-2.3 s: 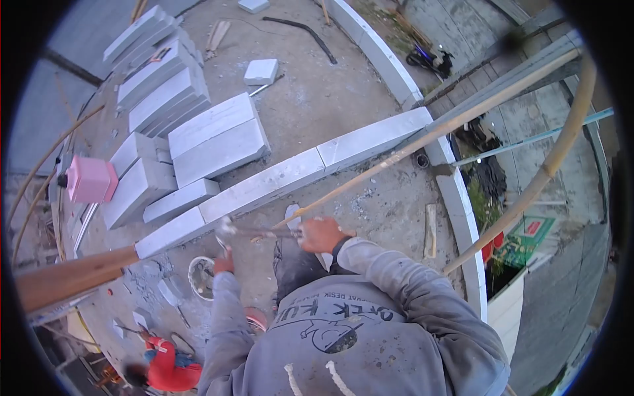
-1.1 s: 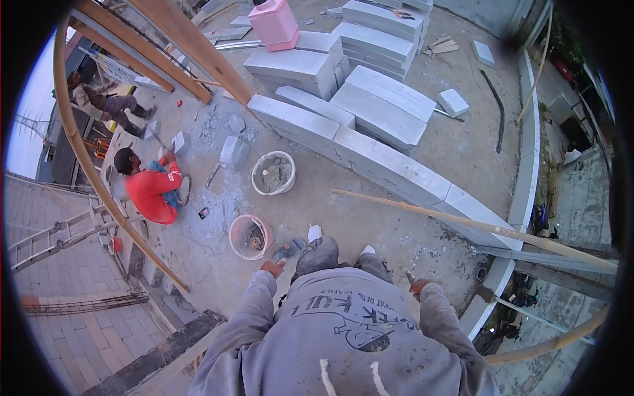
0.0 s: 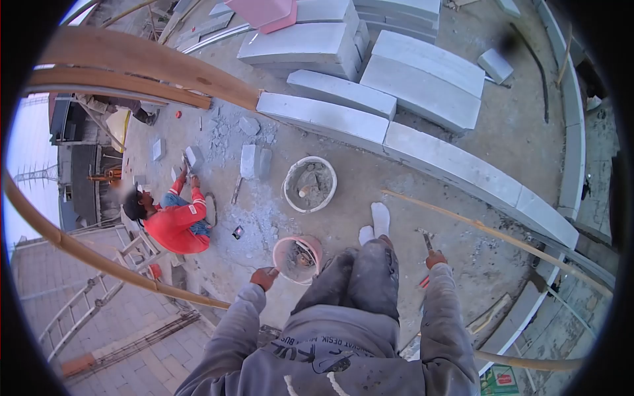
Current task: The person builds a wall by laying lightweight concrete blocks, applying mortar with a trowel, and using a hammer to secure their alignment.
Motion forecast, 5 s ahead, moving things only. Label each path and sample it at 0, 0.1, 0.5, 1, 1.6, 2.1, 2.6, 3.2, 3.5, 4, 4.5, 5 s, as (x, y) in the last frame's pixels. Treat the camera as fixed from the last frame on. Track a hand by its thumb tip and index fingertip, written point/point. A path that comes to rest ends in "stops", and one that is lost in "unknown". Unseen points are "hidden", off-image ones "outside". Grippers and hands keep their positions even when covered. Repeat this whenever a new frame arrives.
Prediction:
claw hammer with wooden handle: (430, 247) (427, 247) (421, 251) (417, 225) (420, 244) stops
left hand: (279, 269)/(276, 272) (287, 259)/(284, 262) (319, 228)/(315, 228) (305, 236)/(304, 239) (312, 251)/(306, 250) (308, 250)/(303, 250) (309, 251)/(304, 251) (310, 253)/(304, 252) (311, 251)/(304, 250) stops
right hand: (430, 254)/(433, 255) (429, 249)/(430, 247) (429, 270)/(430, 267) (382, 216)/(383, 217) (301, 195)/(308, 200) (308, 190)/(310, 182) (313, 205)/(313, 198) (311, 200)/(312, 197) (314, 206)/(314, 200) (311, 189)/(314, 188) (320, 194)/(321, 192) (323, 193)/(326, 191)

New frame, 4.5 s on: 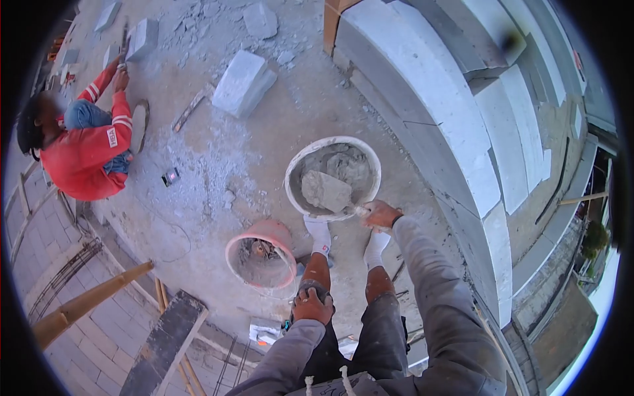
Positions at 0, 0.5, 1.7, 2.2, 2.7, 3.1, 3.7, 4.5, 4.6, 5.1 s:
claw hammer with wooden handle: (398, 269) (398, 269) (398, 269) (398, 269) (399, 276) (396, 276) (397, 281) (367, 241) (359, 226) (360, 130)
mortar trowel with wooden handle: (342, 201) (353, 197) (354, 203) stops
long metal nail: hidden hidden hidden hidden hidden hidden (375, 71) (392, 14) (390, 16) (383, 18)
left hand: (328, 300)/(311, 290) (328, 301)/(312, 291) (270, 245)/(268, 245) (273, 238)/(270, 233) (249, 245)/(250, 243) (244, 275)/(237, 269) (390, 79)/(380, 70) (384, 14)/(386, 12) (381, 14)/(383, 13) (379, 16)/(380, 13)
right hand: (364, 223)/(361, 215) (369, 223)/(368, 215) (363, 246)/(367, 244) (364, 258)/(364, 257) (402, 271)/(405, 269) (393, 280)/(393, 283) (392, 285)/(389, 289) (374, 234)/(367, 238) (361, 218)/(353, 224) (362, 131)/(350, 137)

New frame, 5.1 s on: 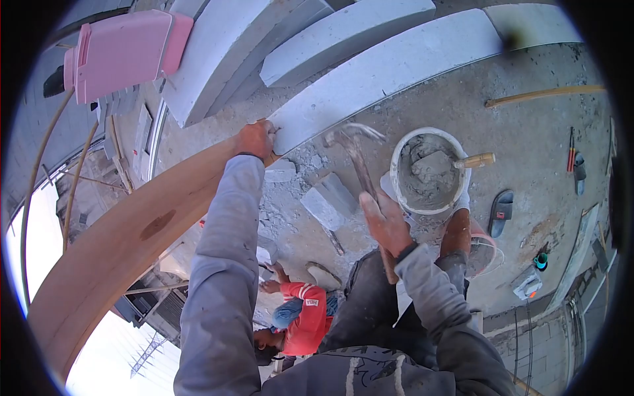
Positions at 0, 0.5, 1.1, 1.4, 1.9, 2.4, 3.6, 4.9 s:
claw hammer with wooden handle: (369, 190) (316, 170) (314, 169) (327, 164) (322, 164) (324, 167) (349, 165) (347, 157)
right hand: (364, 203)/(369, 206) (317, 166)/(315, 179) (315, 170)/(314, 184) (322, 166)/(316, 178) (320, 160)/(318, 174) (319, 169)/(322, 181) (329, 168)/(322, 176) (340, 159)/(330, 171)

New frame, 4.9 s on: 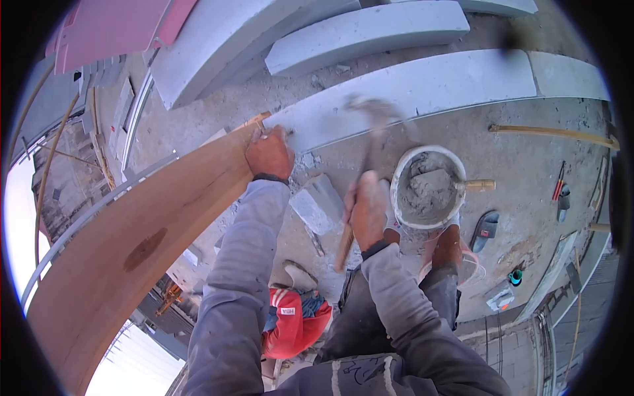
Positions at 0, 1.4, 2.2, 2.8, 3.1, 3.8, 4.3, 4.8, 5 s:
claw hammer with wooden handle: (367, 173) (485, 259) (515, 174) stops
left hand: (283, 142)/(281, 136) (305, 143)/(289, 135) (327, 153)/(302, 146) (271, 173)/(265, 170) (262, 171)/(260, 166) (262, 169)/(262, 164) (221, 174)/(224, 168) (214, 153)/(217, 150) (222, 144)/(226, 142)
right hand: (364, 176)/(347, 187) (498, 260)/(490, 268) (526, 196)/(530, 190) (517, 196)/(518, 191) (501, 221)/(503, 219) (459, 234)/(459, 231) (447, 237)/(445, 232) stops

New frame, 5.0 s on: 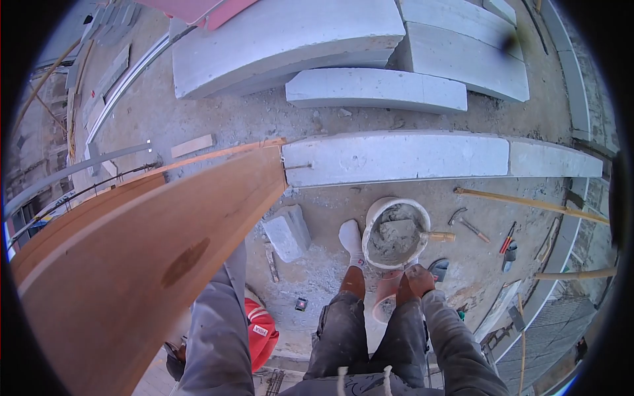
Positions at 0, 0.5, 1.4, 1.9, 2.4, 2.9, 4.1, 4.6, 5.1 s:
left hand: (236, 156)/(237, 154) (243, 152)/(246, 153) (261, 155)/(265, 158) (260, 146)/(266, 155) (256, 143)/(252, 155) (254, 164)/(258, 169) (237, 190)/(241, 190) (293, 240)/(295, 240) (239, 183)/(240, 178)
right hand: (409, 276)/(408, 273) (406, 279)/(406, 277) (257, 132)/(270, 135) (272, 143)/(272, 144) (257, 138)/(260, 137) (254, 134)/(265, 136) (268, 129)/(269, 134) (294, 215)/(291, 209) (308, 98)/(309, 100)

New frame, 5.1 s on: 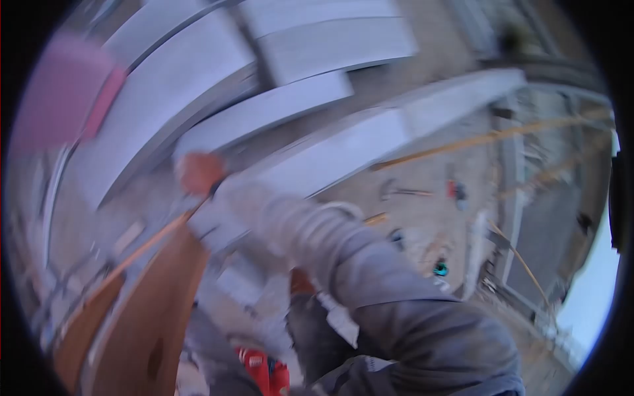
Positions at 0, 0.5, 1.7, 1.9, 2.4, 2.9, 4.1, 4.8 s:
thin white guide string: hidden (142, 215) (297, 290) (299, 291) (296, 287) (364, 274) hidden hidden
left hand: (173, 265)/(172, 259) (162, 234)/(164, 230) (103, 323)/(106, 316) (105, 294)/(108, 289) (108, 292)/(119, 289) (214, 360)/(220, 346) (133, 324)/(120, 311) (143, 314)/(132, 300)
right hand: (184, 175)/(186, 175) (135, 187)/(135, 186) (198, 326)/(201, 317) (155, 291)/(145, 275) (131, 243)/(135, 236) (278, 365)/(263, 361) (432, 304)/(432, 303) (440, 301)/(436, 293)

